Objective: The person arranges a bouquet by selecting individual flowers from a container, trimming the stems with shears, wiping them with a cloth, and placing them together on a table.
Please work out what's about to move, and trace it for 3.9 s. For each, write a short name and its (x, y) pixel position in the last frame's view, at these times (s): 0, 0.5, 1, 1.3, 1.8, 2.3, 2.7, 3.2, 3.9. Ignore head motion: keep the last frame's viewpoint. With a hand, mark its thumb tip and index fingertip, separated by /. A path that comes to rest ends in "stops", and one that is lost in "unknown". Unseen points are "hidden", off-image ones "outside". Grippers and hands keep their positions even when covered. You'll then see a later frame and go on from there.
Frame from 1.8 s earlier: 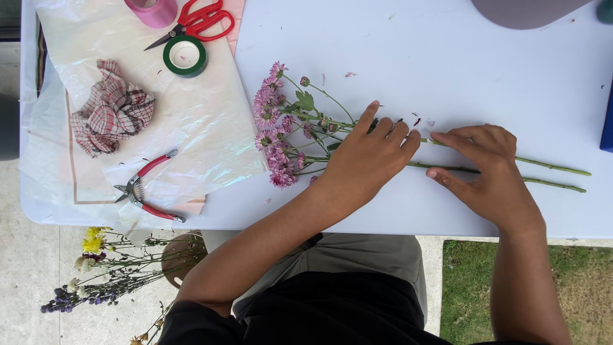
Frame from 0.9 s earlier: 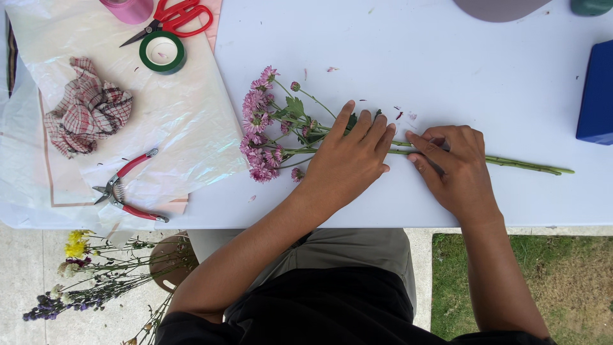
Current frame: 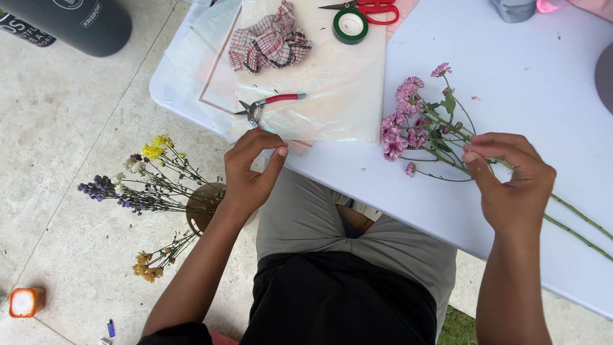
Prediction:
red-handled pruning shears: (259, 109) (259, 109) (255, 116) (245, 156) (200, 225) (228, 210) (218, 191) (219, 206) (215, 210)
orange chrysanthemum stem: (161, 259) (161, 259) (161, 259) (161, 259) (161, 259) (165, 248) (60, 271) outside outside
left hand: (283, 146)/(283, 150) (242, 151)/(239, 131) (248, 165)/(236, 133) (206, 193)/(196, 178) (208, 232)/(223, 239) (188, 229)/(191, 229) (115, 239)/(115, 242) (48, 267)/(53, 272) (44, 270)/(58, 274)
right hand: (467, 152)/(470, 153) (257, 161)/(244, 136) (252, 149)/(256, 102) (232, 181)/(229, 137) (203, 221)/(190, 228) (224, 215)/(226, 213) (219, 185)/(218, 189) (218, 198)/(220, 205) (216, 202)/(217, 210)

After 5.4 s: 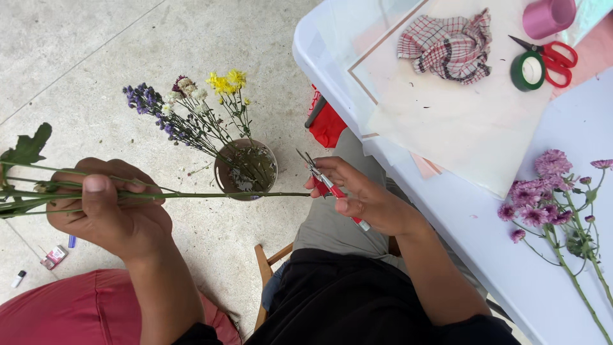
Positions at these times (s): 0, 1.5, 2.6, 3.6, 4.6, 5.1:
red-handled pruning shears: (328, 184) (409, 107) stops
checkered cloth: (446, 47) (371, 228) (364, 235) (385, 246) (457, 79) (457, 79)
orange chrysanthemum stem: (86, 195) (169, 108) (337, 77) (236, 111) (422, 150) (549, 196)
left hand: (99, 175)/(117, 196) (167, 84)/(197, 120) (379, 179)/(383, 173) (301, 150)/(294, 142) (478, 234)/(475, 229) outside
right hand: (336, 202)/(312, 165) (414, 246)/(437, 238) (396, 231)/(376, 218) (407, 247)/(393, 247) (512, 263)/(486, 252) (591, 342)/(592, 321)

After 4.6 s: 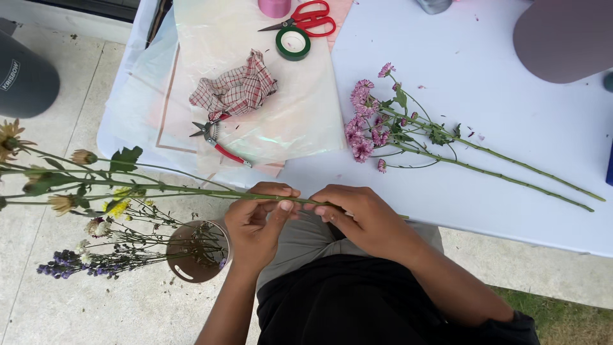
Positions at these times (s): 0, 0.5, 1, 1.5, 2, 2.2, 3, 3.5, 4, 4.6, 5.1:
red-handled pruning shears: (215, 134) (215, 134) (215, 134) (215, 134) (215, 134) (215, 134) (215, 134) (215, 134) (215, 134) (210, 136) (209, 202)
orange chrysanthemum stem: (163, 187) (322, 132) (434, 129) (409, 137) (391, 135) (394, 134) (386, 133) (386, 126) (412, 134) (412, 134) hidden
pink chrysanthemum bunch: (421, 136) (421, 136) (421, 136) (421, 136) (396, 118) (393, 120) (380, 110) (375, 103) (404, 129) stops
left hand: (288, 202)/(290, 198) (415, 167)/(416, 162) (516, 224)/(492, 171) (475, 192)/(509, 147) (457, 156)/(458, 150) (457, 164)/(460, 154) (415, 156)/(454, 144) (420, 137)/(434, 145) (363, 173)/(357, 152) (212, 166)/(206, 147) (162, 225)/(163, 229)
right hand: (319, 208)/(309, 209) (463, 211)/(455, 192) (540, 168)/(529, 163) (525, 167)/(515, 165) (484, 173)/(500, 152) (488, 170)/(491, 163) (488, 169)/(492, 157) (498, 168)/(493, 155) (447, 173)/(452, 155) (224, 169)/(212, 123) (217, 231)/(198, 197)

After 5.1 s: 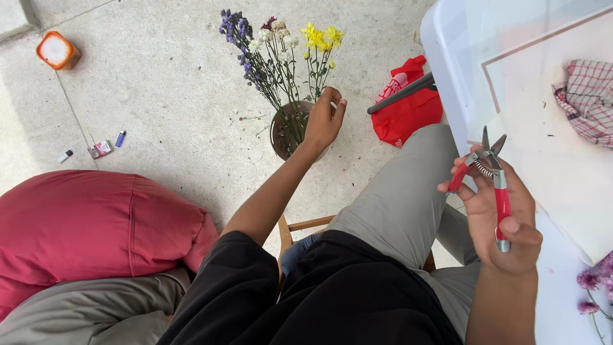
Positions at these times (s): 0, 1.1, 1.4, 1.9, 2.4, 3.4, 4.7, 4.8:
red-handled pruning shears: (488, 172) (367, 132) (322, 130) (321, 159) (322, 154) (322, 156) (373, 144) (416, 128)
yellow chrysanthemum stem: (320, 56) (243, 94) (165, 138) (164, 135) (160, 133) (163, 131) (210, 129) (215, 125)
left hand: (344, 101)/(339, 103) (294, 115)/(295, 112) (271, 128)/(271, 125) (253, 126)/(253, 126) (251, 127)/(252, 127) (251, 128)/(252, 128) (288, 132)/(285, 135) (299, 134)/(294, 136)
right hand: (504, 220)/(481, 155) (376, 135)/(361, 131) (332, 130)/(320, 133) (326, 154)/(320, 157) (328, 151)/(321, 155) (327, 155)/(323, 161) (378, 169)/(381, 131) (413, 170)/(442, 115)

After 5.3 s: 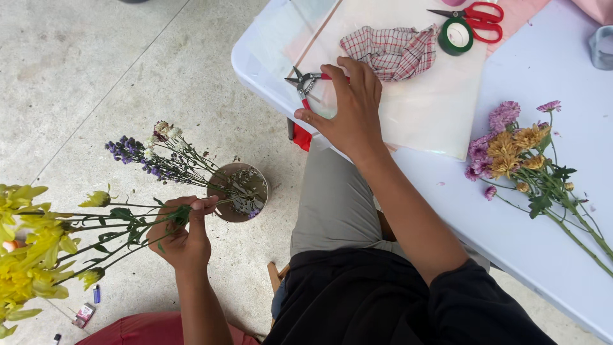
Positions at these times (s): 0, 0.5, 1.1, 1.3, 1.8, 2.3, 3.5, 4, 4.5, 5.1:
checkered cloth: (393, 52) (378, 40) (233, 205) (242, 207) (248, 212) (249, 208) (259, 201) (271, 201) (273, 182) (377, 35)
yellow chrysanthemum stem: (113, 228) (86, 234) (7, 281) (6, 283) (6, 279) (19, 255) (22, 261) (24, 266) (22, 267) (107, 170)
left hand: (199, 200)/(208, 204) (177, 204)/(189, 210) (94, 246)/(99, 243) (88, 248)/(93, 245) (54, 257)/(59, 246) (108, 232)/(93, 223) (101, 239)/(88, 231) (103, 237)/(86, 232) (107, 236)/(93, 231) (221, 199)/(214, 189)
right hand: (294, 111)/(323, 71) (378, 47)/(382, 34) (228, 216)/(217, 197) (243, 205)/(231, 199) (244, 210)/(230, 203) (243, 207)/(237, 202) (256, 182)/(248, 184) (249, 181)/(250, 193) (271, 172)/(271, 177) (366, 54)/(374, 5)

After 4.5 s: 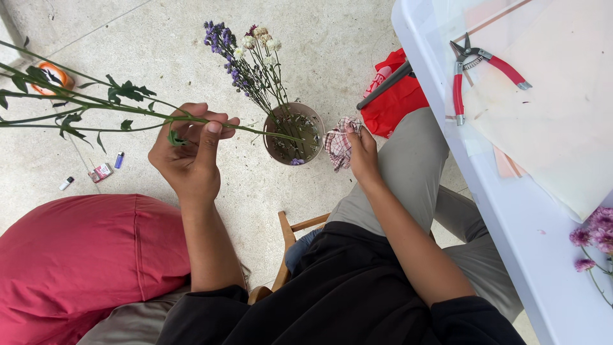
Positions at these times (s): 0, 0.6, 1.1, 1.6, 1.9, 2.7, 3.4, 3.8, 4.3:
checkered cloth: (340, 143) (578, 45) (569, 45) stops
orange chrysanthemum stem: outside outside outside outside outside (610, 264) (586, 249) outside outside
yellow chrysanthemum stem: (125, 108) (255, 51) (509, 91) outside outside outside outside outside outside
pink chrysanthemum bunch: (595, 237) (595, 237) (595, 237) (595, 237) (595, 237) (573, 250) (568, 248) (605, 249) (605, 249)
left hand: (218, 119)/(207, 108) (361, 142)/(358, 127) outside outside outside outside outside outside (484, 122)/(489, 116)
right hand: (354, 134)/(350, 139) (593, 61)/outside outside outside outside outside outside outside (494, 162)/(530, 118)

